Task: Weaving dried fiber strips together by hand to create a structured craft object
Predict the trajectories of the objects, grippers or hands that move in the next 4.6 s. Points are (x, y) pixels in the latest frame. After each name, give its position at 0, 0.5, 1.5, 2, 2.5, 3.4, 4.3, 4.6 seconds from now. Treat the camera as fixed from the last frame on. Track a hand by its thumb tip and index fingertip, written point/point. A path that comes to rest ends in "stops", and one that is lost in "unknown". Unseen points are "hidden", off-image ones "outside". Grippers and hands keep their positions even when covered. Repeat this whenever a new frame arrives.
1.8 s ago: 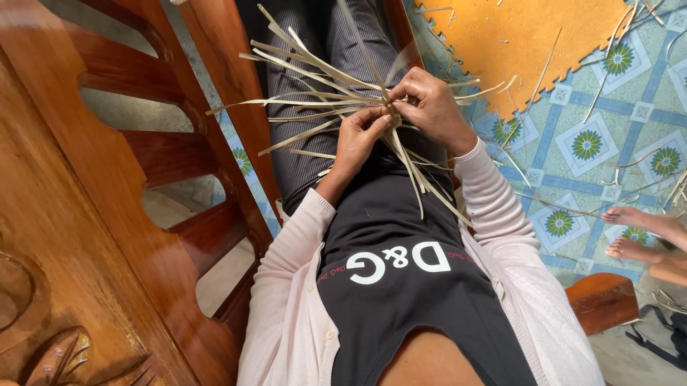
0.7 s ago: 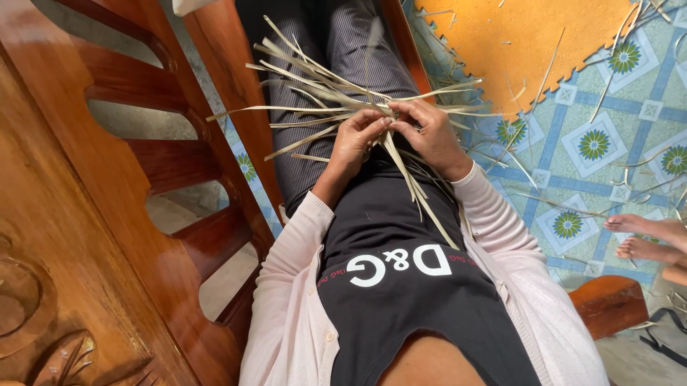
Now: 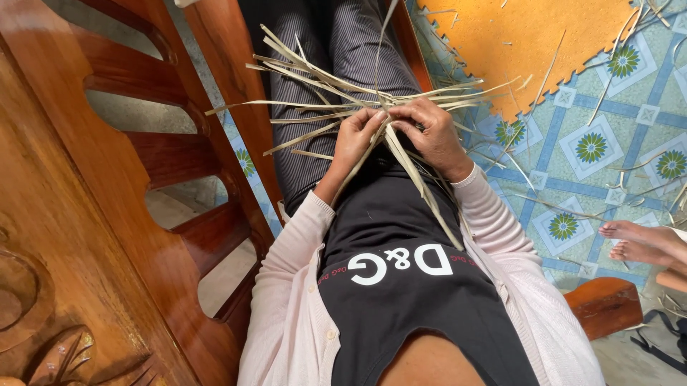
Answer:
partly woven dried fiber strip craft: (384, 114) (391, 114) (386, 113) (397, 115) (397, 114) (398, 111) (402, 115) (403, 116)
left hand: (385, 114)/(387, 115) (370, 114)/(388, 101) (386, 113)/(388, 114) (395, 118)/(397, 117) (394, 114)/(400, 110) (398, 115)/(399, 112) (406, 120)/(406, 117) (406, 120)/(404, 116)
right hand: (389, 120)/(387, 107) (392, 113)/(389, 100) (402, 120)/(392, 122) (396, 104)/(398, 105) (403, 129)/(406, 127) (408, 115)/(420, 113) (405, 122)/(414, 111) (407, 129)/(418, 121)

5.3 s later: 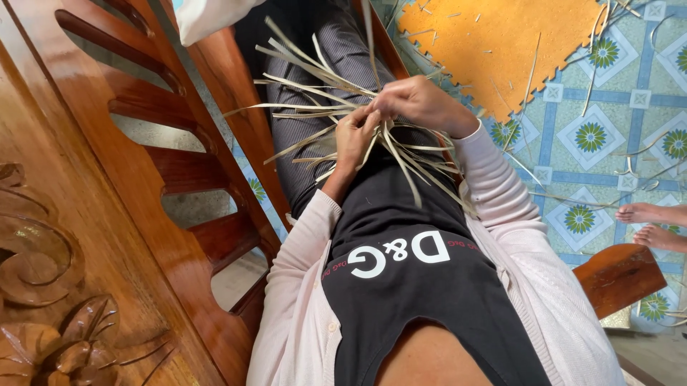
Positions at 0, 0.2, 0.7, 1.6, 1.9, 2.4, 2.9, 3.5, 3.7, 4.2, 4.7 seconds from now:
partly woven dried fiber strip craft: (382, 117) (384, 111) (382, 113) (371, 115) stops
left hand: (380, 111)/(382, 107) (383, 112)/(384, 110) (376, 106)/(377, 105) (334, 95)/(334, 89) (360, 109)/(361, 99) (377, 115)/(376, 118) (370, 117)/(363, 121) (373, 126)/(367, 127) (369, 125)/(363, 127) (367, 112)/(365, 110) (372, 109)/(371, 114)
right hand: (374, 103)/(377, 120) (381, 100)/(383, 88) (386, 116)/(388, 110) (386, 127)/(387, 121) (385, 129)/(386, 121) (376, 116)/(372, 110) (378, 113)/(379, 113) (379, 126)/(372, 117) (377, 127)/(377, 103) (367, 132)/(373, 121) (369, 133)/(378, 125)

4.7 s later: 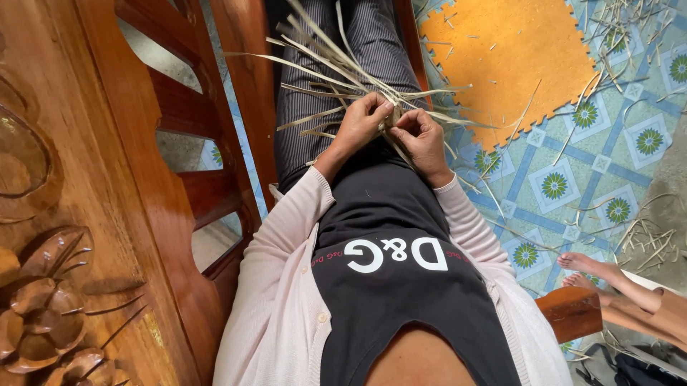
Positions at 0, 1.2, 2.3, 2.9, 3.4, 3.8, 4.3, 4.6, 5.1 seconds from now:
left hand: (394, 103)/(390, 108) (390, 90)/(385, 107) (398, 106)/(389, 102) (394, 108)/(392, 109) (395, 128)/(383, 112) (394, 115)/(383, 107) (390, 117)/(381, 107) (363, 102)/(360, 93) (369, 94)/(376, 86)
right hand: (387, 127)/(398, 122) (391, 122)/(400, 105) (401, 104)/(407, 112) (391, 117)/(407, 122) (398, 110)/(406, 114) (395, 113)/(402, 113) (392, 118)/(403, 112) (403, 117)/(410, 124) (395, 124)/(407, 131)

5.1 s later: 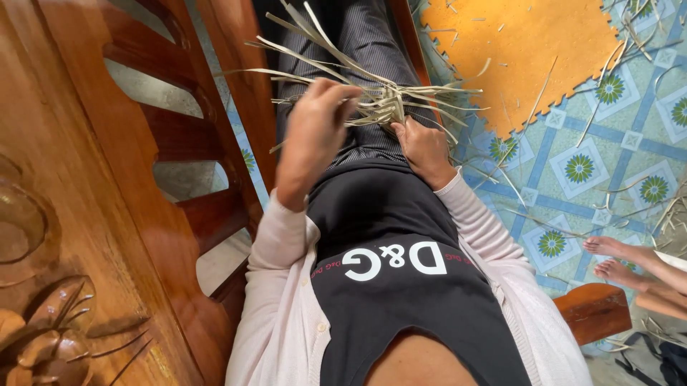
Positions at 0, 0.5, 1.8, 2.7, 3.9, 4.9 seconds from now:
partly woven dried fiber strip craft: (386, 105) (390, 108) (380, 100) (379, 91) (358, 105) (371, 100)
left hand: (356, 102)/(362, 94) (395, 103)/(391, 102) (372, 113)/(370, 117) (368, 98)/(367, 98) (356, 74)/(360, 67) (268, 26)/(264, 26)
right hand: (392, 126)/(406, 131) (399, 134)/(402, 130) (623, 105)/(637, 97) (393, 120)/(400, 56) (388, 123)/(374, 85) (392, 117)/(390, 84)

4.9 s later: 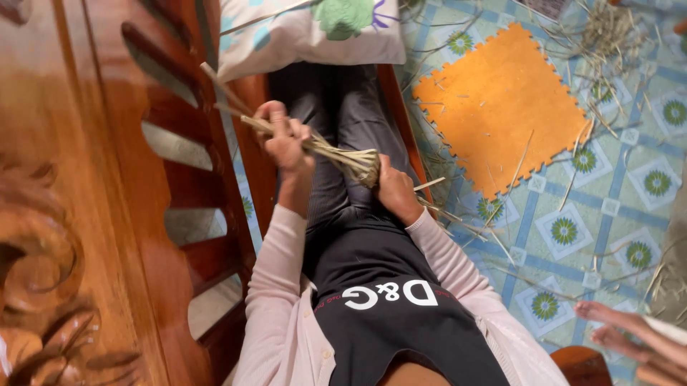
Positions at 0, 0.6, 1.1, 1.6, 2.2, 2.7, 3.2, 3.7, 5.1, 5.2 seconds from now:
partly woven dried fiber strip craft: (363, 166) (356, 160) (359, 156) (359, 161) (358, 153) (362, 160) (363, 163) (362, 163) (352, 163) (354, 164)
right hand: (382, 180)/(381, 152) (375, 176)/(374, 154) (379, 172)/(376, 147) (379, 175)/(375, 149) (378, 172)/(372, 144) (382, 179)/(379, 146) (369, 197)/(383, 159) (373, 195)/(378, 151) (375, 167)/(370, 151) (374, 168)/(370, 151)

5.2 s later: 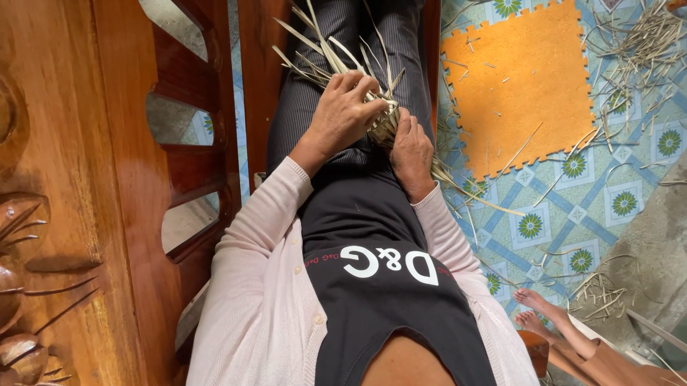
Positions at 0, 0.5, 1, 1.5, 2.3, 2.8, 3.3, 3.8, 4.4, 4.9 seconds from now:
partly woven dried fiber strip craft: (383, 118) (383, 117) (382, 115) (381, 112) (384, 111) (386, 111) (388, 111) (398, 123) stops
left hand: (384, 110)/(382, 108) (379, 106)/(370, 109) (377, 97)/(375, 103) (364, 98)/(367, 102) (375, 114)/(369, 121) (376, 125)/(375, 119) (387, 118)/(382, 118) (392, 129)/(388, 126) (395, 129)/(392, 128) (400, 125)/(396, 126)
right hand: (400, 127)/(403, 107) (403, 139)/(407, 101) (403, 130)/(403, 100) (403, 130)/(402, 99) (406, 131)/(407, 98) (406, 130)/(408, 96) (408, 132)/(409, 96) (383, 159)/(416, 106) (399, 135)/(408, 131) (405, 137)/(407, 134)

